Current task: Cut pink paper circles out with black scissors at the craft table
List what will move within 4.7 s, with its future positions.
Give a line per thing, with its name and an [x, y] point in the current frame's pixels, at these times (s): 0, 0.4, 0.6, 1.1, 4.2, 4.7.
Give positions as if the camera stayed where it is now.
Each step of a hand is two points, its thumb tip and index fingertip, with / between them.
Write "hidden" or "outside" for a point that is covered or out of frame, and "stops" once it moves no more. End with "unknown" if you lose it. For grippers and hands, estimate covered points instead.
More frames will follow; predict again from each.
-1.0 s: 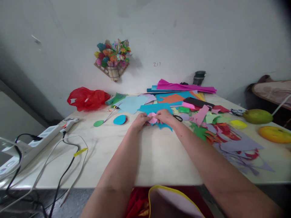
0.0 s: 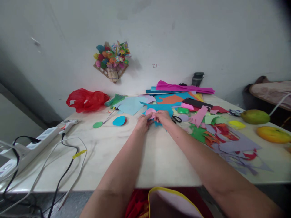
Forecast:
pink paper circle: [151, 113] [150, 114] [148, 114] [145, 113] stops
blue paper sheet with scalloped edge: [159, 109] [159, 109] [158, 114] [158, 114] [155, 118] [155, 117]
black scissors: [175, 119] [175, 119] [175, 119] [171, 120] [165, 116] [166, 116]
left hand: [153, 112]/[151, 114] [152, 112]/[149, 115] [150, 111]/[147, 114] [148, 111]/[145, 114] [145, 113]/[142, 113] [146, 112]/[143, 113]
right hand: [153, 113]/[154, 116] [153, 113]/[154, 117] [162, 111]/[163, 114] [175, 118]/[175, 118] [159, 114]/[163, 120] [158, 113]/[161, 120]

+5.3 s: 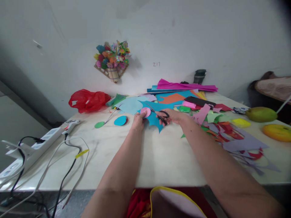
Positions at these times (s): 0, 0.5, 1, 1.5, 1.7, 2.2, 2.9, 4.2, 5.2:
right hand: [154, 112]/[157, 118] [154, 112]/[155, 118] [153, 115]/[157, 119] [151, 116]/[157, 119] [151, 116]/[157, 119] [151, 117]/[155, 119] [154, 117]/[155, 117] [157, 117]/[157, 118] [157, 119]/[158, 119]

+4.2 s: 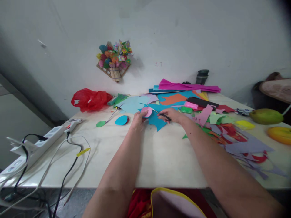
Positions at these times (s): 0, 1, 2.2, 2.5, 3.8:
blue paper sheet with scalloped edge: [156, 116] [156, 117] [158, 118] [158, 118] [162, 117]
black scissors: [159, 113] [160, 113] [160, 113] [160, 113] [169, 105]
right hand: [158, 118]/[158, 118] [158, 119]/[159, 119] [159, 116]/[160, 117] [159, 116]/[160, 117] [167, 111]/[166, 109]

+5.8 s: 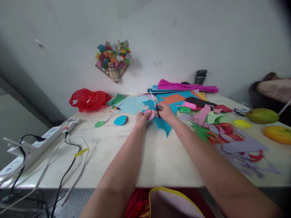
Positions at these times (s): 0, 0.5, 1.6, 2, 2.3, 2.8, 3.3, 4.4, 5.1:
black scissors: [156, 106] [163, 111] [164, 115] [160, 114] stops
right hand: [152, 111]/[153, 107] [161, 113]/[164, 117] [162, 118]/[166, 121] [158, 118]/[163, 120] [157, 119]/[160, 119] [157, 117]/[160, 118] [156, 116]/[161, 118] [158, 118]/[158, 118] [159, 117]/[158, 118]

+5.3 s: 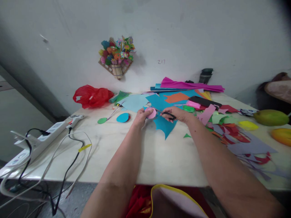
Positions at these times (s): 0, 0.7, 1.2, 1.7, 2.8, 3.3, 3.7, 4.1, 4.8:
blue paper sheet with scalloped edge: [163, 121] [163, 120] [169, 122] stops
black scissors: [162, 113] [161, 113] [162, 111] [162, 105] [161, 103] [163, 105] [162, 111] [159, 112] [159, 112]
left hand: [154, 110]/[151, 111] [153, 110]/[150, 112] [152, 110]/[150, 111] [159, 114]/[156, 116] [157, 113]/[156, 113] [154, 109]/[152, 110] [152, 108]/[150, 109] stops
right hand: [162, 116]/[162, 116] [162, 116]/[161, 116] [160, 114]/[161, 115] [157, 112]/[158, 105] [158, 110]/[159, 104] [158, 109]/[160, 107] [160, 111]/[160, 115] [157, 113]/[158, 116] [157, 113]/[158, 117]

